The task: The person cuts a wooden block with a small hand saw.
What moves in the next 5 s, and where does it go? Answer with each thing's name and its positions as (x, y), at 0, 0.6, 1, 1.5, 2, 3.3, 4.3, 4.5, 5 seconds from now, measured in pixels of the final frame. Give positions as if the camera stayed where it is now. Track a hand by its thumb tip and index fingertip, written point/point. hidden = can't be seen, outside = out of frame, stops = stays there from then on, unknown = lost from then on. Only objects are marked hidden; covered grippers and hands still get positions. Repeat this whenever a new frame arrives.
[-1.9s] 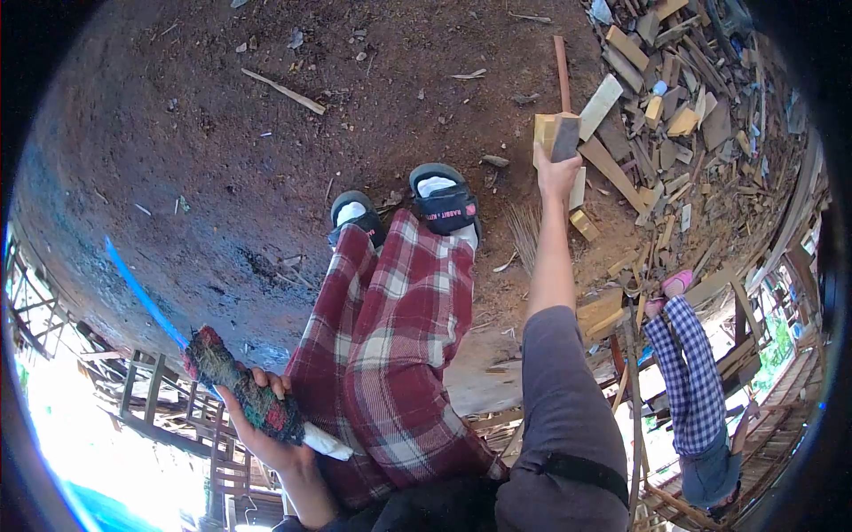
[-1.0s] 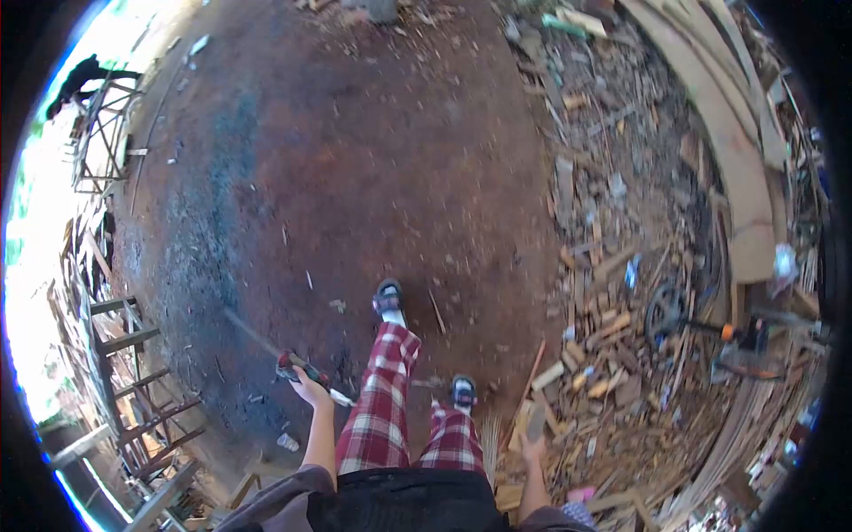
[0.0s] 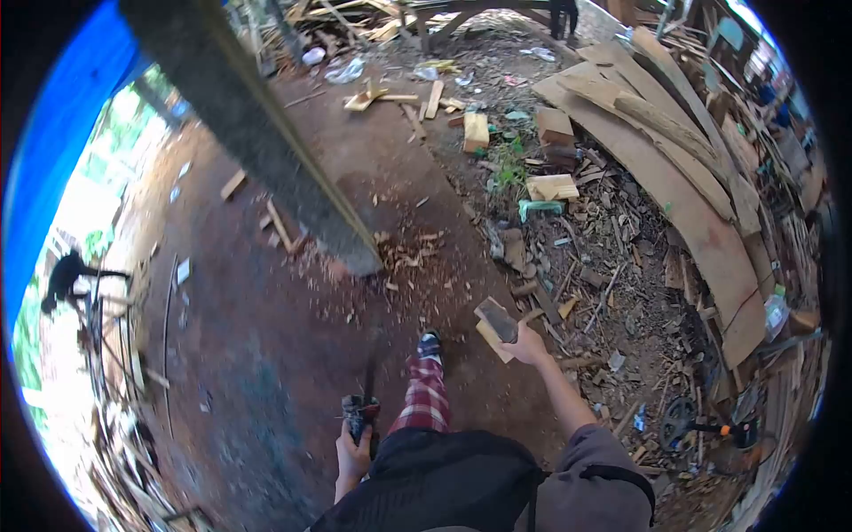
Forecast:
small hand saw with cloth-wrapped handle: (361, 406) (411, 108) (435, 36) (479, 7) (545, 21) (562, 97) (568, 101) (565, 105) (576, 106)
yellow wooden block: (491, 338) (516, 163) (517, 88) (532, 79) (563, 76) (560, 167) (568, 122) (558, 121) (555, 107)
gray-brown rectangular block: (498, 319) (528, 159) (527, 88) (546, 82) (571, 79) (575, 172) (569, 162) stops
left hand: (370, 424)/(363, 414) (408, 114)/(400, 113) (430, 36)/(424, 37) (477, 7)/(474, 12) (543, 20)/(540, 23) (557, 94)/(561, 91) (566, 100)/(562, 102) (563, 103)/(558, 105) (573, 106)/(571, 108)
right hand: (500, 347)/(521, 329) (520, 162)/(541, 168) (516, 87)/(535, 96) (531, 75)/(542, 89) (565, 75)/(575, 84) (567, 165)/(571, 178) (565, 119)/(568, 129) (556, 118)/(555, 129) (567, 108)/(563, 113)

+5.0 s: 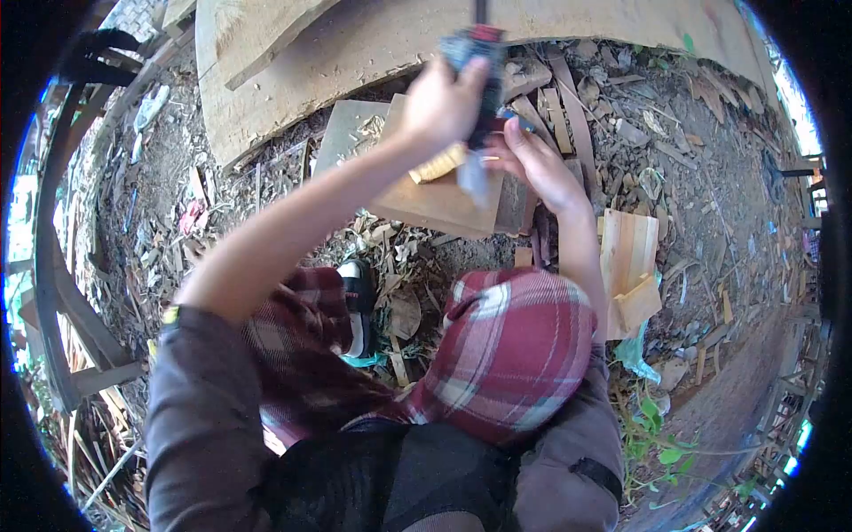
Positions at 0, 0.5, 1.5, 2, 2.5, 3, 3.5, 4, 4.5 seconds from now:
small hand saw with cloth-wrapped handle: (478, 48) (533, 174) (530, 225) (527, 234) (518, 193) (529, 222) (531, 249) (530, 233) (526, 208)
yellow wooden block: (439, 162) (458, 158) (514, 171) stops
left hand: (477, 65)/(453, 76) (470, 164)/(429, 152) (492, 149)/(484, 149) stops
right hand: (513, 117)/(483, 134) (540, 212)/(545, 215) (525, 277)/(551, 260) (525, 286)/(551, 266) (512, 239)/(536, 222) (523, 272)/(546, 253) (526, 297)/(549, 277) (529, 290)/(552, 263) (526, 258)/(546, 244)

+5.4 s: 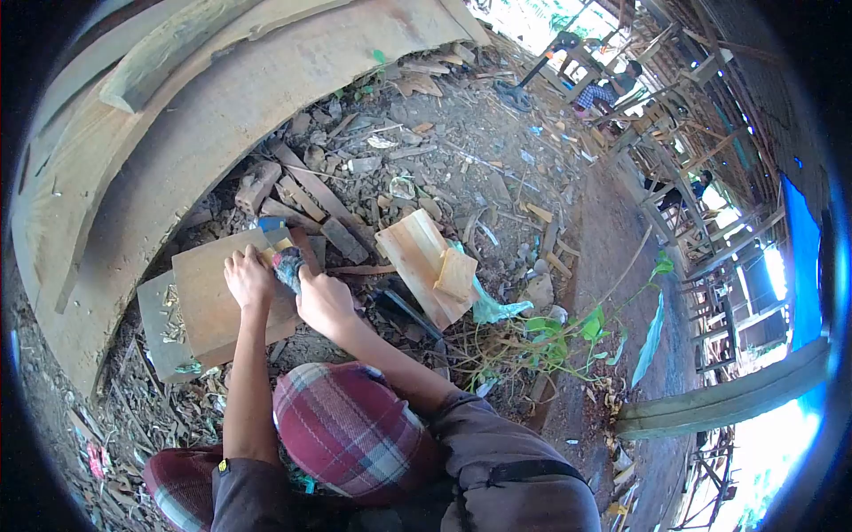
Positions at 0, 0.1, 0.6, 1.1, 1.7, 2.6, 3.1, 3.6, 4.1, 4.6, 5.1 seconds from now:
small hand saw with cloth-wrapped handle: (285, 262) (292, 274) (301, 285) (303, 289) (307, 282) (301, 283) (293, 273) (300, 282) (320, 304) (332, 317) (334, 317)
right hand: (303, 296)/(309, 275) (312, 310)/(320, 287) (327, 317)/(330, 300) (329, 325)/(332, 293) (329, 314)/(336, 289) (319, 319)/(324, 294) (309, 308)/(314, 286) (319, 319)/(323, 295) (339, 336)/(345, 316) (350, 351)/(354, 324) (350, 350)/(357, 326)

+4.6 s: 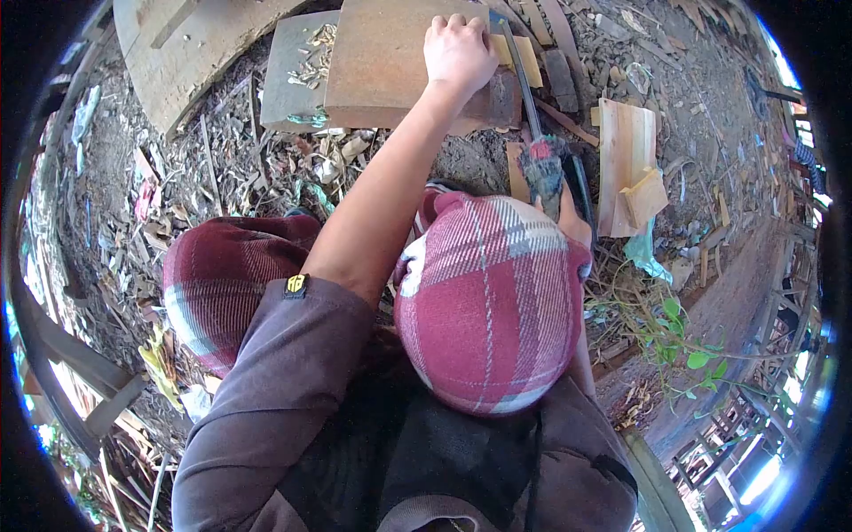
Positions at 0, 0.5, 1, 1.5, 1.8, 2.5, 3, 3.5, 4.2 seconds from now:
small hand saw with cloth-wrapped handle: (541, 152) (542, 153) (547, 146) (530, 88) (548, 122) (544, 102) (553, 123) (551, 118) (536, 108)
right hand: (537, 203)/(558, 177) (538, 201)/(558, 181) (546, 196)/(569, 177) (534, 143)/(554, 119) (557, 181)/(574, 157) (559, 159)/(575, 135) (566, 183)/(578, 158) (568, 182)/(581, 156) (546, 164)/(563, 135)

